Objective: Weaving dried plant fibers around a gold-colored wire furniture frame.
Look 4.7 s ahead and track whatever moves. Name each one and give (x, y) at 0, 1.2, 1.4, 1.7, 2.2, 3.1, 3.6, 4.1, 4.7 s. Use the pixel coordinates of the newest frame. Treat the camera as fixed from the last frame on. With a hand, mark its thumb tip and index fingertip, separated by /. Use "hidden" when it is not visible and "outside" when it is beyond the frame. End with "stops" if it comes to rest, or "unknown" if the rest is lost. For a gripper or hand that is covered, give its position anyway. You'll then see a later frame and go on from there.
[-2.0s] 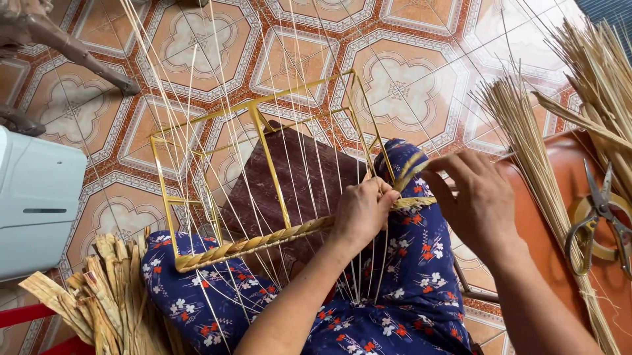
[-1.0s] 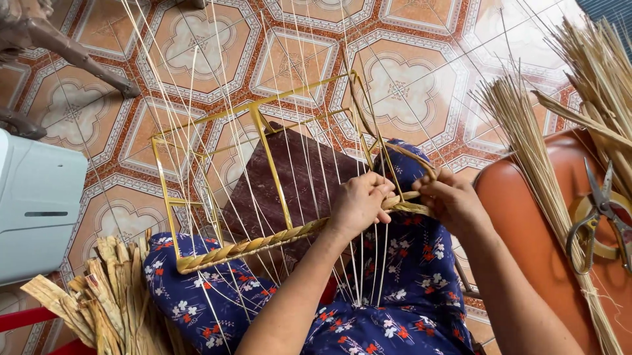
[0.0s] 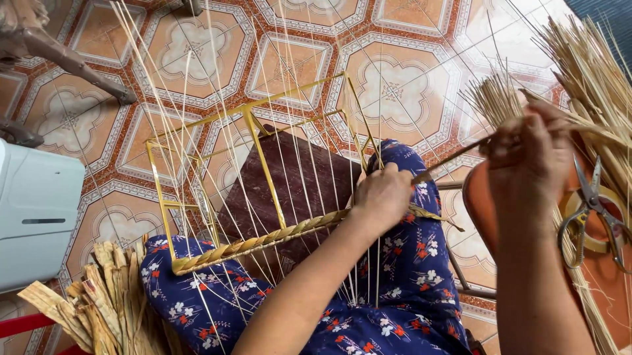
dried fiber strand: (456, 155) (356, 143) (354, 137) (360, 134) (357, 136) (342, 156) (354, 139) (329, 168) (322, 175)
dried fiber strand: (430, 215) (404, 167) (409, 164) (412, 165) (403, 166) (357, 225) (371, 247) hidden hidden
left hand: (410, 193)/(399, 188) (374, 177)/(377, 169) (374, 171)/(375, 167) (384, 174)/(377, 167) (368, 188)/(369, 172) (370, 183)/(374, 190) (290, 181)/(323, 147) (365, 191)/(363, 179) (394, 242)/(381, 193)
right hand: (530, 122)/(526, 118) (398, 186)/(394, 174) (397, 192)/(392, 156) (398, 197)/(394, 155) (396, 190)/(390, 173) (386, 180)/(383, 175) (380, 184)/(377, 182) (381, 189)/(378, 173) (381, 174)/(380, 168)

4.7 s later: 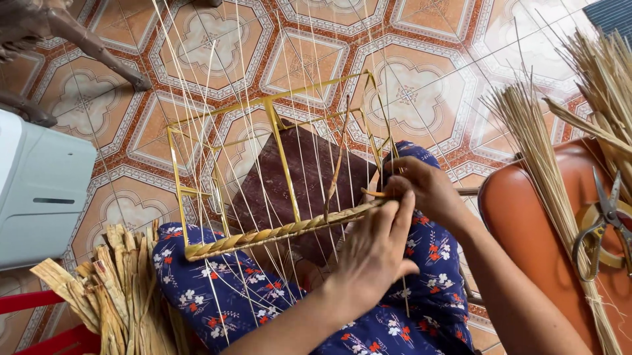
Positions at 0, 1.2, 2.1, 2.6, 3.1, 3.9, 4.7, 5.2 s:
gold wire frame with thin ribs: (287, 177) (283, 172) (285, 166) (287, 171) (286, 170) (300, 167) (324, 153) (311, 158)
dried fiber strand: (336, 173) (349, 168) (392, 138) (359, 152) (380, 144) (356, 219) (373, 209) (359, 215)
dried fiber strand: hidden (361, 238) (323, 297) (319, 302) (319, 306) (363, 252) (385, 240) (373, 247)
long dried fiber strand: hidden hidden hidden hidden hidden hidden outside (92, 319)
left hand: (405, 244)/(396, 193) (356, 269)/(343, 250) (374, 185)/(372, 181) (371, 184)/(368, 189) (386, 191)/(380, 185) (275, 243)/(270, 234) outside (114, 297)/(105, 302)
right hand: (395, 176)/(394, 170) (380, 188)/(377, 185) (385, 182)/(386, 179) (379, 186)/(381, 184) (385, 185)/(380, 184) (393, 194)/(390, 171) (449, 178)/(443, 176) (434, 182)/(429, 180)

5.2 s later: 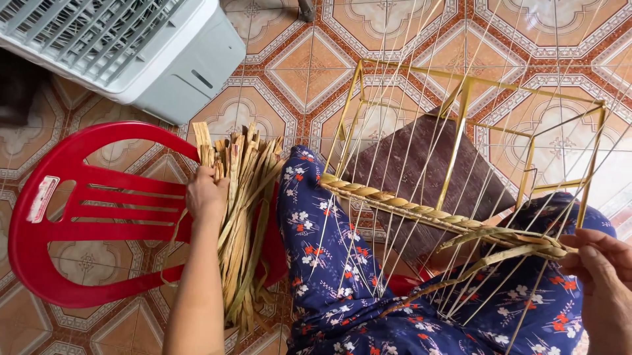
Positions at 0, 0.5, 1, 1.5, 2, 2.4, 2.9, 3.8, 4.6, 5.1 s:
dried fiber strand: (469, 271) (468, 273) (463, 260) (423, 286) (473, 265) (480, 270) (500, 225) (541, 133) (493, 238) (438, 163)
long dried fiber strand: (202, 187) (163, 196) (175, 182) (374, 241) (309, 243) (308, 242) (311, 251) (308, 258) (309, 261) (368, 245)
left hand: (225, 180)/(216, 180) (104, 142)/(113, 141) (165, 118)/(174, 112) (559, 228)/(578, 221) (533, 233)/(532, 223) (524, 232)/(515, 231) (507, 249)/(514, 224) (539, 176)/(545, 159) (503, 224)/(502, 206) (483, 239)/(501, 223)
right hand: (591, 249)/(584, 244) (591, 248)/(584, 244) (586, 238)/(577, 224) (545, 218)/(549, 215) (554, 251)/(555, 249) (551, 258)/(555, 253) (555, 213)/(555, 213) (531, 223)/(533, 222) (525, 232)/(518, 219) (551, 214)/(546, 203)

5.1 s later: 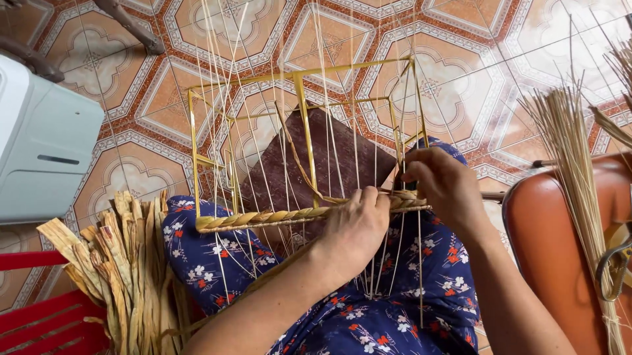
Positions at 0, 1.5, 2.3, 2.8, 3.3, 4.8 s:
dried fiber strand: (301, 168) (305, 290) hidden hidden hidden (281, 239)
long dried fiber strand: (267, 276) (239, 127) (262, 154) (254, 152) (261, 152) (191, 222)
left hand: (368, 219)/(375, 199) (365, 203)/(347, 193) (362, 218)/(352, 195) (371, 195)/(352, 188) (375, 184)/(373, 180) (225, 303)/(232, 265)
right hand: (404, 176)/(399, 166) (375, 193)/(376, 186) (386, 189)/(372, 176) (369, 197)/(368, 186) (366, 190)/(364, 183) (349, 208)/(345, 194)

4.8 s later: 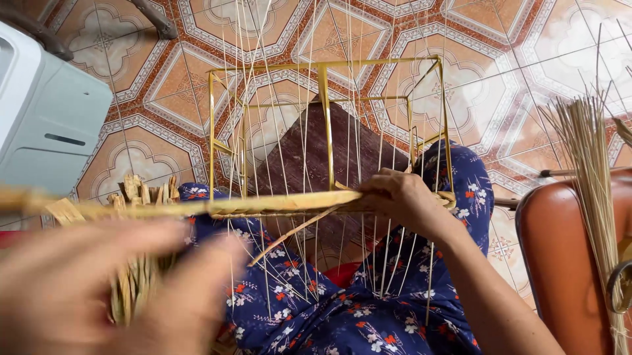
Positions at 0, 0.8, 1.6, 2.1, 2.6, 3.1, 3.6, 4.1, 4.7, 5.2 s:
gold wire frame with thin ribs: (329, 140) (328, 140) (328, 140) (329, 140) (330, 140) (329, 142) (331, 151) stops
dried fiber strand: (294, 231) (254, 226) hidden hidden (363, 147) hidden hidden hidden (307, 242) (301, 240)
long dried fiber strand: (212, 207) (323, 81) (258, 203) (245, 194) (253, 195) (238, 208) (281, 233) (274, 265) (328, 291) (303, 319)
left hand: (252, 287)/(262, 250) (357, 158)/(359, 170) (356, 221)/(349, 186) (350, 194)/(349, 189) (355, 165)/(353, 171) (326, 210)/(317, 201) (231, 220)/(216, 198) (218, 260)/(206, 241) (307, 305)/(308, 283) (127, 261)/(111, 269)
right hand: (364, 203)/(360, 189) (375, 183)/(376, 183) (372, 181)/(373, 162) (358, 196)/(362, 188) (361, 182)/(356, 180) (373, 192)/(359, 178) (448, 183)/(447, 161) (452, 180)/(453, 158) (358, 201)/(355, 183) (387, 198)/(379, 182)

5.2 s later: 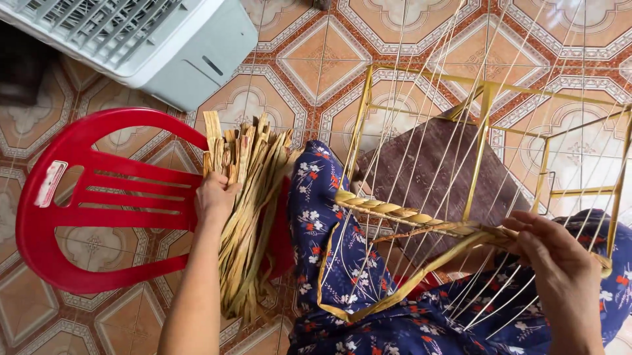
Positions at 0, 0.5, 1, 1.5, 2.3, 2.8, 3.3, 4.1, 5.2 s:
long dried fiber strand: (380, 306) (395, 300) (386, 309) (402, 301) (411, 252) (416, 223) (478, 160) (473, 162) (384, 255)
long dried fiber strand: (219, 202) (151, 200) (364, 231) (357, 237) (355, 250) (461, 186) (379, 205) (335, 233) (342, 200)
left hand: (239, 183)/(225, 184) (94, 141)/(89, 138) (488, 251)/(508, 226) (496, 228)/(494, 217) (472, 265)/(486, 218) (462, 200)/(462, 189) (481, 178)/(480, 153) (466, 174)/(469, 154) (308, 183)/(314, 201)
right hand: (526, 234)/(521, 214) (553, 229)/(545, 213) (496, 220)/(501, 216) (512, 251)/(510, 249) (498, 204)/(498, 204) (471, 217)/(472, 213) (484, 205)/(497, 192) (466, 205)/(465, 212) (485, 203)/(478, 193)

